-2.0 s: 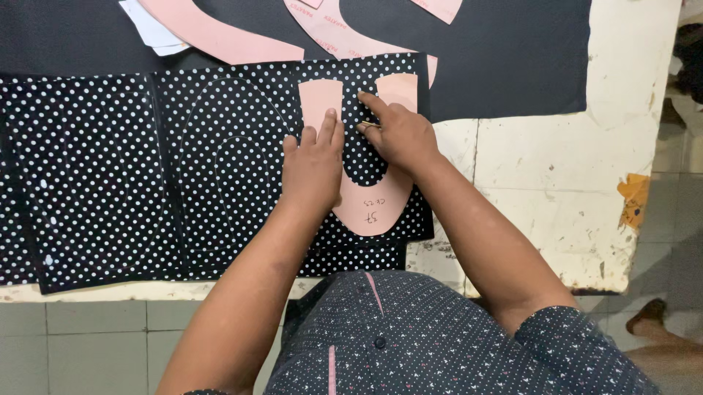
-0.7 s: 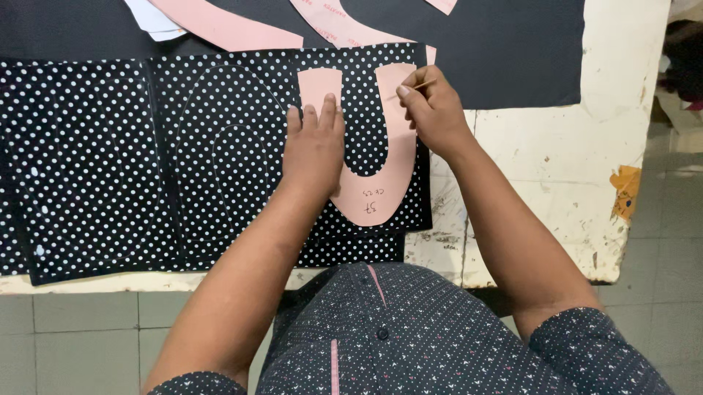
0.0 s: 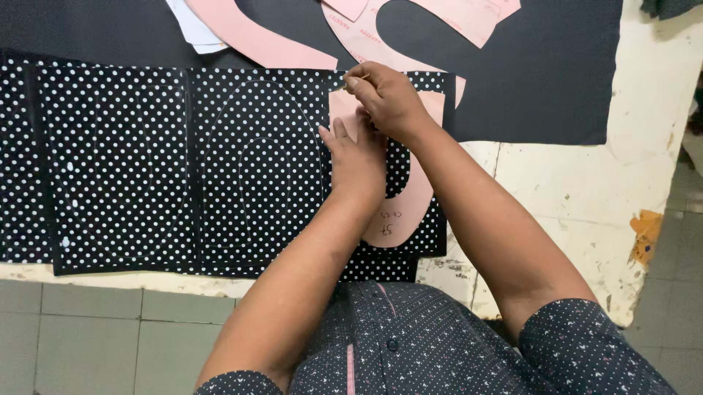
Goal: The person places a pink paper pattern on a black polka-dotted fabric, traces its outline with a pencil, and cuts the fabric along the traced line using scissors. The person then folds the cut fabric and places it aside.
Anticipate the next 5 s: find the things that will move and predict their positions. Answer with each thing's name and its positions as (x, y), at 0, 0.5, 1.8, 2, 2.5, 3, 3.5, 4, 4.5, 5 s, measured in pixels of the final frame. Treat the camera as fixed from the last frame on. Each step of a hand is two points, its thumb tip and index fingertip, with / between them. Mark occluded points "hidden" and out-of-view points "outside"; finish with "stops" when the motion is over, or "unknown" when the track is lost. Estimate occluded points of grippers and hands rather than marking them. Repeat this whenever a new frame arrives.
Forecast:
thin yellow pencil: (351, 84) (363, 85) (401, 195) (411, 179) (414, 130) (413, 90) (416, 84) (420, 85) (454, 87) (459, 91)
left hand: (371, 167)/(376, 124) (360, 151)/(366, 120) (349, 199)/(358, 144) (362, 168)/(361, 138) (376, 165)/(390, 152) (374, 174)/(416, 127) (376, 170)/(417, 126) (378, 168)/(417, 126) (380, 164)/(416, 127) (380, 170)/(416, 129)
right hand: (348, 77)/(344, 76) (363, 81)/(364, 80) (401, 196)/(404, 196) (410, 182)/(416, 183) (412, 129)/(417, 130) (410, 87)/(415, 88) (414, 83)/(419, 82) (418, 83)/(421, 83) (453, 82)/(455, 83) (459, 88)/(462, 87)

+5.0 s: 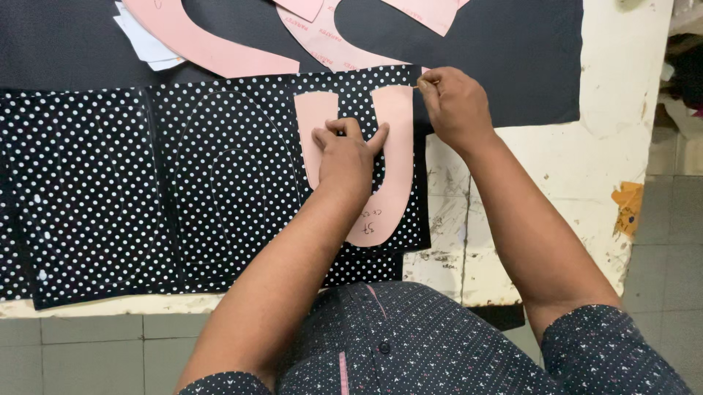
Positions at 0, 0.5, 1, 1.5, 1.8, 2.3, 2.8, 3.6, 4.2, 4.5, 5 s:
pink U-shaped paper pattern marked 37: (373, 213) (372, 212) (369, 218) (366, 215) (386, 202) (391, 163) (394, 162) (377, 215) (370, 212) (368, 214) (363, 218)
thin yellow pencil: (422, 83) (424, 181) (407, 235) (355, 252) (323, 222) hidden hidden hidden (274, 94) (278, 101) hidden
left hand: (353, 171)/(386, 125) (353, 161)/(382, 136) (359, 226)/(366, 139) (347, 211)/(333, 143) (334, 198)/(332, 147) (369, 210)/(361, 189) (367, 210)/(364, 178) (352, 193)/(354, 170) (337, 187)/(334, 176) (334, 192)/(332, 174) (323, 215)/(299, 202)
right hand: (421, 80)/(425, 79) (421, 184)/(422, 182) (403, 238)/(405, 235) (351, 260)/(353, 253) (325, 231)/(324, 223) (324, 208)/(325, 204) (315, 202)/(316, 199) (289, 164)/(295, 163) (263, 91)/(267, 88) (269, 99)/(271, 93) (406, 196)/(412, 180)

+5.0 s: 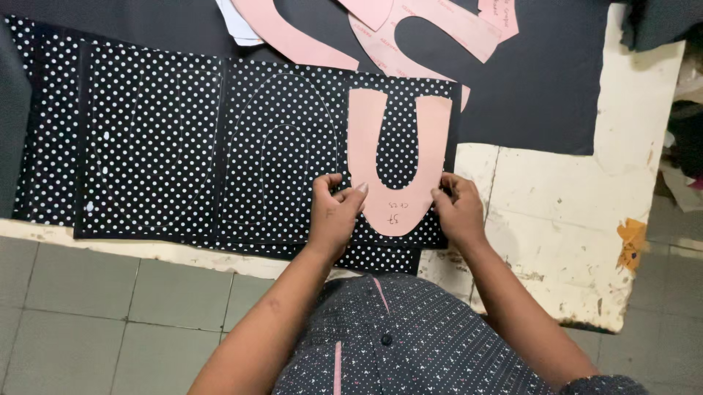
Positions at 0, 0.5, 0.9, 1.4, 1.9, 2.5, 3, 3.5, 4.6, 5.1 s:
pink U-shaped paper pattern marked 37: (395, 203) (321, 212) (242, 216) (253, 212) (253, 209) stops
left hand: (364, 189)/(341, 178) (296, 206)/(287, 199) (218, 216)/(174, 198) (227, 209)/(184, 196) (230, 206)/(191, 192) stops
right hand: (436, 190)/(442, 179) (463, 219)/(461, 206) (466, 227)/(467, 214) (466, 228)/(468, 213) (464, 230)/(468, 212) (404, 240)/(404, 226) (404, 236)/(401, 223) (404, 240)/(401, 228) (445, 242)/(428, 242) (408, 244)/(414, 243)

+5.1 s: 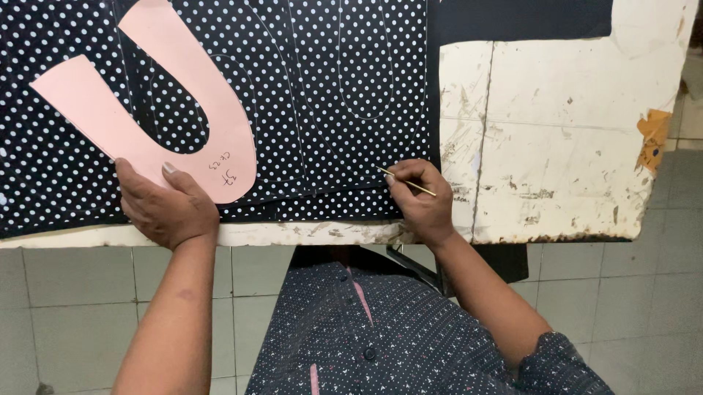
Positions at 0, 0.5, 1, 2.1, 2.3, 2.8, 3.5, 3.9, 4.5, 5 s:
pink U-shaped paper pattern marked 37: (204, 167) (204, 166) (203, 166) (91, 207) (54, 202) (55, 190) (57, 184) (58, 186) (49, 191) (200, 159)
thin yellow pencil: (409, 182) (404, 185) (402, 186) (294, 144) (271, 125) (238, 19) outside outside (181, 98) (262, 154)
left hand: (169, 174)/(116, 161) (168, 172)/(114, 163) (168, 172)/(116, 164) (32, 195)/outside outside (7, 172)/outside (7, 166)/outside (8, 167)/outside outside outside
right hand: (391, 181)/(398, 179) (388, 180)/(396, 181) (386, 182)/(394, 184) (266, 141)/(270, 137) (247, 121)/(249, 117) (214, 17)/(220, 16) outside outside (178, 97)/(170, 100) (238, 158)/(247, 156)

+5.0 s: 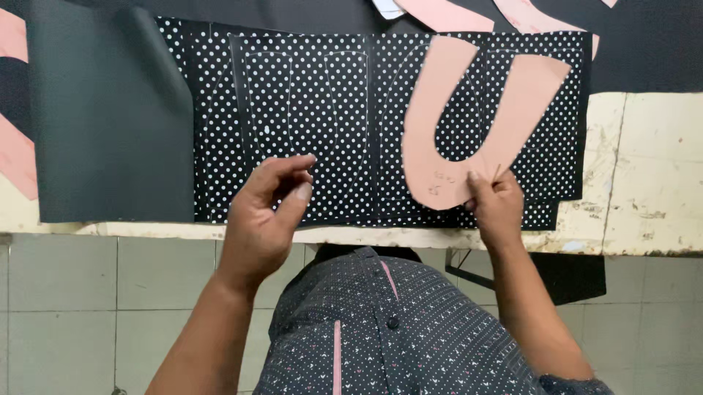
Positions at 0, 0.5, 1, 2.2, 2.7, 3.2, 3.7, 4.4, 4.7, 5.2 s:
pink U-shaped paper pattern marked 37: (450, 176) (467, 186) (434, 198) (429, 198) (429, 198) (429, 198) (429, 198) (429, 198) (429, 198) (422, 196)
thin yellow pencil: (495, 173) (506, 190) (497, 189) (346, 218) (340, 220) (338, 223) (349, 215) (344, 214) (342, 202) (462, 161)
left hand: (303, 190)/(313, 168) outside (280, 231)/(262, 206) (259, 213)/(233, 179) (259, 213)/(235, 179) (259, 212)/(236, 180) (227, 215)/(208, 186) (171, 220)/(159, 208) (140, 209)/(139, 203) (234, 173)/(222, 156)
right hand: (472, 175)/(474, 175) (487, 189)/(501, 182) (478, 192)/(478, 188) (322, 214)/(326, 213) (317, 216)/(322, 215) (318, 217)/(321, 216) (325, 211)/(330, 211) (320, 204)/(322, 202) (349, 183)/(327, 188) (426, 166)/(465, 154)

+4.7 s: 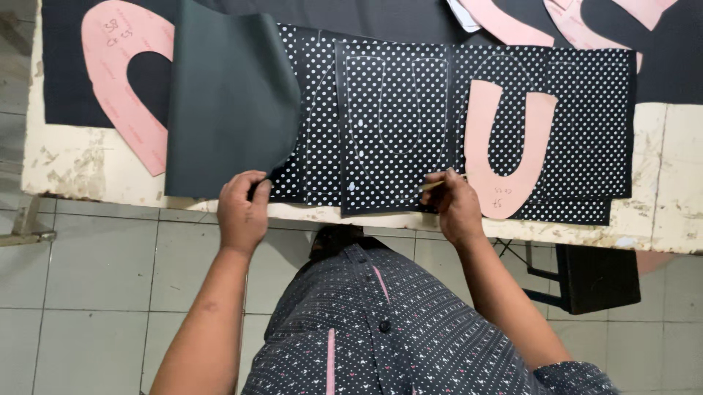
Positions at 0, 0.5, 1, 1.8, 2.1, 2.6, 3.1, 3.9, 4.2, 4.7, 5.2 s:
pink U-shaped paper pattern marked 37: (502, 189) (496, 187) (501, 189) (482, 206) (478, 218) (573, 203) (594, 199) (639, 208) outside outside outside
thin yellow pencil: (442, 182) (540, 152) (552, 168) (545, 171) (540, 186) (652, 193) (661, 188) outside hidden hidden hidden
black polka-dot fabric sheet: (488, 128) (487, 128) (511, 133) (519, 134) (509, 137) (479, 132) (466, 129) (495, 141) (568, 156) (690, 229) (619, 189)
left hand: (267, 182)/(265, 177) (352, 153)/(333, 141) (421, 174)/(412, 136) (395, 194)/(397, 147) (387, 184)/(382, 143) (391, 193)/(374, 154) (405, 192)/(358, 169) (409, 199)/(395, 181) (462, 215)/(452, 206) (558, 239)/(562, 227) (497, 189)/(497, 172)
right hand: (450, 165)/(428, 170) (506, 157)/(541, 147) (514, 165)/(547, 162) (504, 174)/(538, 166) (504, 187)/(535, 180) (618, 180)/(622, 184) (638, 177)/(657, 178) outside outside outside outside

